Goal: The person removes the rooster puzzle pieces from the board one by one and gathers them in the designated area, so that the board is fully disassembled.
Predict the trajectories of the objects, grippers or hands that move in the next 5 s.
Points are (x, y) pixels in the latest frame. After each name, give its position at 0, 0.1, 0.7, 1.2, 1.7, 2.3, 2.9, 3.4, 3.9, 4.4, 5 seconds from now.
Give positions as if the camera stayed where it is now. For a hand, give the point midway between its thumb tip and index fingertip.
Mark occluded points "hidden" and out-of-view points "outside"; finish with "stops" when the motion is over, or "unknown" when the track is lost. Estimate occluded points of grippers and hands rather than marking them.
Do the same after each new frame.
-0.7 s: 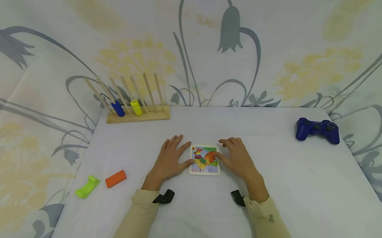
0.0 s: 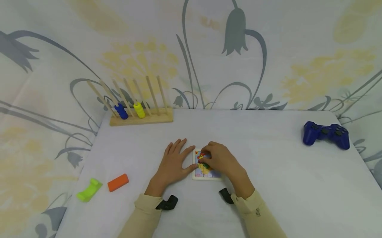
rooster head puzzle piece: (199, 155) (199, 155) (200, 156) (200, 156) (201, 149) (209, 126) stops
right hand: (201, 157) (202, 158) (201, 157) (201, 156) (204, 148) (211, 127) (211, 125) (213, 130) (213, 150) (211, 158) (210, 158)

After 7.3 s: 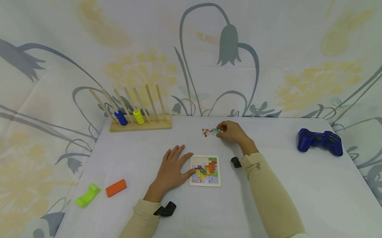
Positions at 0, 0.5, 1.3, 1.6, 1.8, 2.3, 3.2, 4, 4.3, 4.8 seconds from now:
green and orange corner puzzle piece: (213, 162) (213, 162) (213, 162) (213, 162) (213, 162) (213, 162) (213, 162) (225, 151) (227, 138) (225, 132)
right hand: (219, 132) (221, 135) (215, 161) (215, 162) (215, 163) (215, 164) (215, 162) (227, 149) (228, 137) (227, 131)

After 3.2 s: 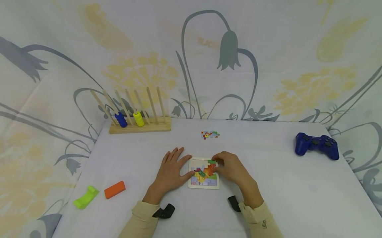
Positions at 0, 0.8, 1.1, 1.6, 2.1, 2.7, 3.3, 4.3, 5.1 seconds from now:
green and orange corner puzzle piece: (212, 164) (224, 153) (226, 140) (224, 134) stops
rooster chest puzzle piece: (196, 172) (196, 172) (196, 172) (196, 172) (196, 172) (196, 172) (196, 172) (196, 177) (207, 154)
right hand: (214, 164) (226, 152) (227, 140) (226, 134) (227, 134) (202, 170) (198, 177) (198, 177) (209, 153)

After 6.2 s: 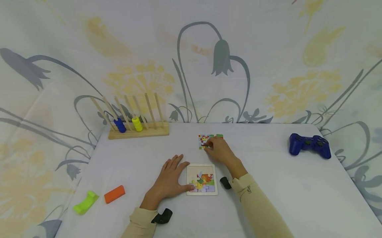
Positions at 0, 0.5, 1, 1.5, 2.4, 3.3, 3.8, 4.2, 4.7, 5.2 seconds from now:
rooster wing puzzle piece: (201, 180) (201, 180) (201, 180) (201, 180) (201, 180) (202, 176) (214, 155) (212, 145) stops
right hand: (207, 147) (207, 147) (204, 171) (202, 179) (203, 178) (205, 175) (216, 153) (215, 145) stops

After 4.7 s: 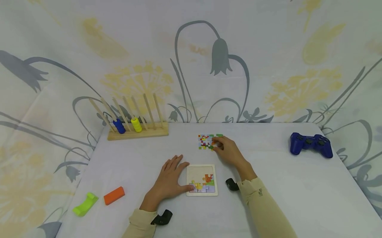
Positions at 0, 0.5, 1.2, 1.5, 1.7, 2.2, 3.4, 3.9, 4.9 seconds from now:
orange tail edge puzzle piece: (209, 179) (209, 179) (209, 179) (209, 179) (208, 179) (208, 179) (211, 172) (221, 155) (220, 145)
right hand: (214, 144) (215, 145) (212, 171) (210, 180) (210, 183) (209, 182) (213, 172) (222, 154) (223, 145)

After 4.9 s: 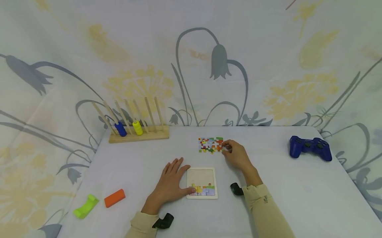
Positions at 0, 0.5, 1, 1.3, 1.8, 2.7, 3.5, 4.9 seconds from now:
lilac and yellow corner puzzle piece: (195, 191) (195, 191) (195, 191) (195, 191) (195, 191) (193, 190) (193, 190) (203, 166)
right hand: (223, 148) (224, 148) (224, 147) (218, 154) (195, 185) (195, 189) (196, 190) (206, 165)

